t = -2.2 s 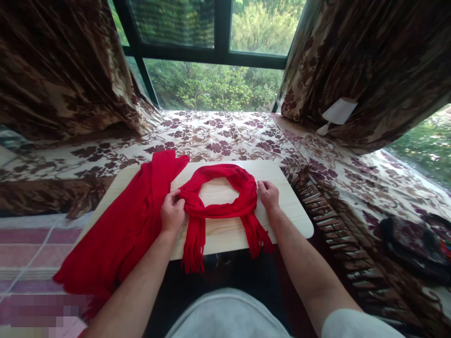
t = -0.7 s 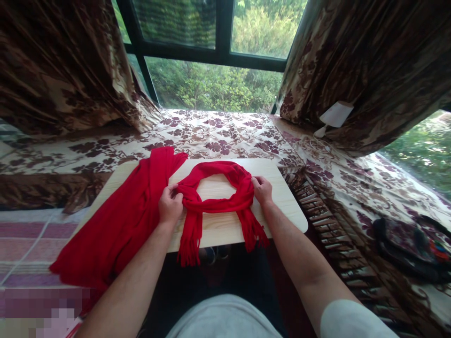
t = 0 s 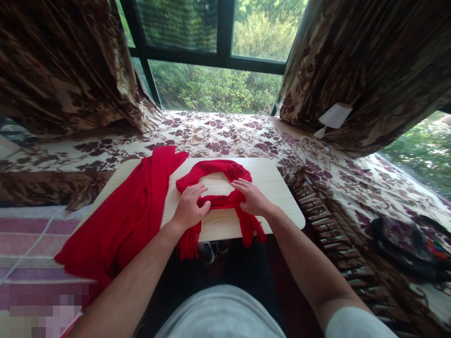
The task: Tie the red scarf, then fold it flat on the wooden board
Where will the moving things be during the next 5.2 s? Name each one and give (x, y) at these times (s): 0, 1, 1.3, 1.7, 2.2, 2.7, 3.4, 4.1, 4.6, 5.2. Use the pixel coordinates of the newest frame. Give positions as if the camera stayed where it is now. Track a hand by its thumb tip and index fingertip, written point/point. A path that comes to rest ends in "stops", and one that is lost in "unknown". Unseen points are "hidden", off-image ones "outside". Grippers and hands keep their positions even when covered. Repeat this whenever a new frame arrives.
red fringed scarf: (217, 201) (222, 193) (224, 195) (220, 193) (221, 201) (225, 200) (230, 205) (233, 186) (231, 181) (222, 183)
left hand: (207, 201)/(208, 189) (232, 208)/(222, 194) (223, 205)/(220, 196) (220, 199)/(218, 196) (223, 205)/(223, 202) (221, 211)/(227, 201) (203, 199)/(203, 198) (191, 203)/(187, 200) (201, 191)/(192, 187) (200, 191)/(203, 191)
right hand: (244, 203)/(230, 185) (233, 191)/(229, 188) (230, 196)/(229, 194) (219, 196)/(223, 202) (229, 199)/(218, 188) (243, 179)/(242, 177) (260, 192)/(248, 185) (196, 206)/(201, 194) (201, 194)/(201, 191) (205, 151)/(207, 158)

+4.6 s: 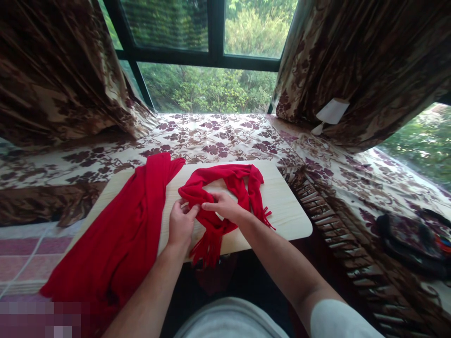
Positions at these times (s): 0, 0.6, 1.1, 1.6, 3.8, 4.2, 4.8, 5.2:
red fringed scarf: (233, 190) (223, 194) (225, 187) (211, 190) (196, 171) (200, 175) (206, 181) (211, 206)
left hand: (200, 203)/(191, 198) (200, 203)/(203, 202) (193, 209)/(196, 204) (198, 204)/(181, 188) (115, 204)/(117, 200) unknown
right hand: (201, 206)/(200, 203) (203, 162)/(205, 169) (202, 208)/(208, 190) (211, 190)/(212, 173) unknown

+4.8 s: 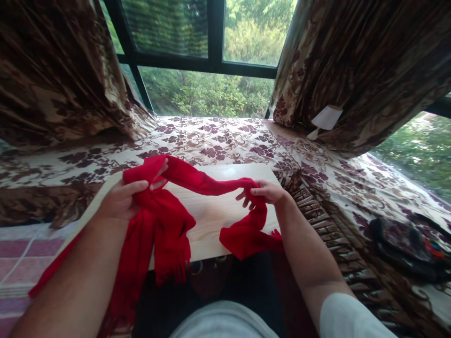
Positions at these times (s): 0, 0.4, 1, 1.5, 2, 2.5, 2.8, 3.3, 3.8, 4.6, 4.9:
red fringed scarf: (201, 183) (205, 207) (198, 199) (189, 227) (230, 193) (211, 162) (214, 160) (213, 145) (235, 189) (214, 216) (212, 218)
right hand: (250, 192)/(240, 191) (212, 195)/(208, 173) (210, 194)/(195, 197) (232, 293)/(209, 283) (234, 160)/(226, 163) (235, 162)/(238, 160) (240, 157)/(241, 154) (236, 142)/(237, 143) (236, 199)/(245, 191) (220, 227)/(212, 230) (213, 230)/(210, 230)

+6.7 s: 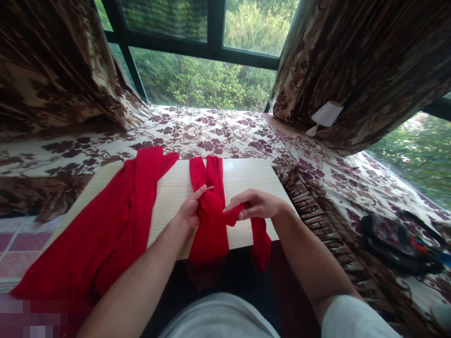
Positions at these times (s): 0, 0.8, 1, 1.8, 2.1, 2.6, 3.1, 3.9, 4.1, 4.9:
red fringed scarf: (211, 208) (208, 207) (208, 207) (212, 205) (214, 204) (219, 209) (220, 207) (215, 203) (212, 205) (209, 212)
left hand: (207, 187)/(215, 188) (203, 184)/(211, 177) (204, 183)/(211, 179) (208, 184)/(208, 176) (209, 192)/(211, 188) (205, 208)/(212, 202) (208, 198)/(206, 209) (187, 229)/(201, 211) (162, 246)/(190, 215) (165, 239)/(174, 208)
right hand: (240, 220)/(225, 213) (207, 197)/(206, 193) (206, 192)/(206, 189) (210, 195)/(208, 184) (211, 196)/(211, 188) (231, 207)/(230, 202) (227, 200)/(223, 198) (228, 196)/(231, 194) (225, 197)/(226, 194) (225, 211)/(224, 206)

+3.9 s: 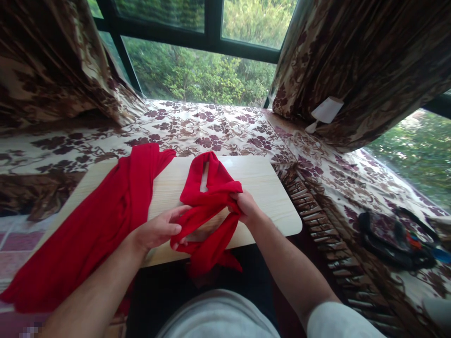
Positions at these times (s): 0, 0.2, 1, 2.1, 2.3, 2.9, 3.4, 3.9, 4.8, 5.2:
red fringed scarf: (214, 202) (210, 204) (207, 212) (213, 205) (214, 205) (216, 206) (217, 207) (218, 211) (216, 212) (220, 210)
left hand: (184, 230)/(199, 211) (158, 249)/(187, 215) (159, 243)/(170, 208) (211, 198)/(213, 193) (212, 199)/(216, 196) (216, 197)/(220, 195) (218, 200)/(220, 202) (205, 188)/(207, 184) (196, 186)/(196, 177) (197, 180)/(199, 174)
right hand: (226, 194)/(229, 193) (224, 195)/(225, 192) (224, 209)/(222, 205) (222, 205)/(223, 199) (225, 204)/(226, 193) (228, 206)/(224, 205) (236, 226)/(229, 214) (228, 206)/(226, 208) (217, 178)/(216, 175) (227, 176)/(224, 167)

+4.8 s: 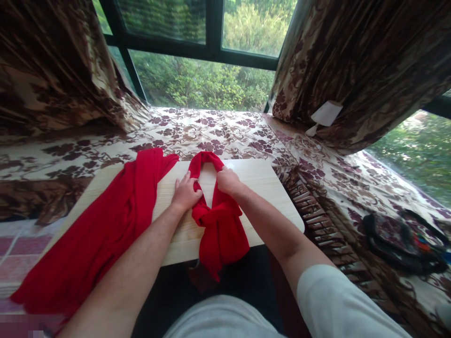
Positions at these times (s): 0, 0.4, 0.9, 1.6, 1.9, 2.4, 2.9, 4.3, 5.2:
red fringed scarf: (218, 215) (222, 213) (222, 212) (216, 206) (216, 209) (215, 208) (214, 210) (209, 215) (207, 207)
left hand: (198, 190)/(199, 181) (199, 183)/(201, 177) (202, 184)/(203, 178) (199, 195)/(207, 186) (197, 202)/(202, 195) (196, 234)/(196, 239) (230, 286)/(231, 261) unknown
right hand: (219, 181)/(218, 179) (229, 179)/(225, 170) (238, 174)/(237, 168) (222, 189)/(220, 184) (224, 197)/(224, 191) (243, 220)/(238, 222) (215, 242)/(205, 230) (231, 221)/(230, 212) (195, 246)/(205, 223)

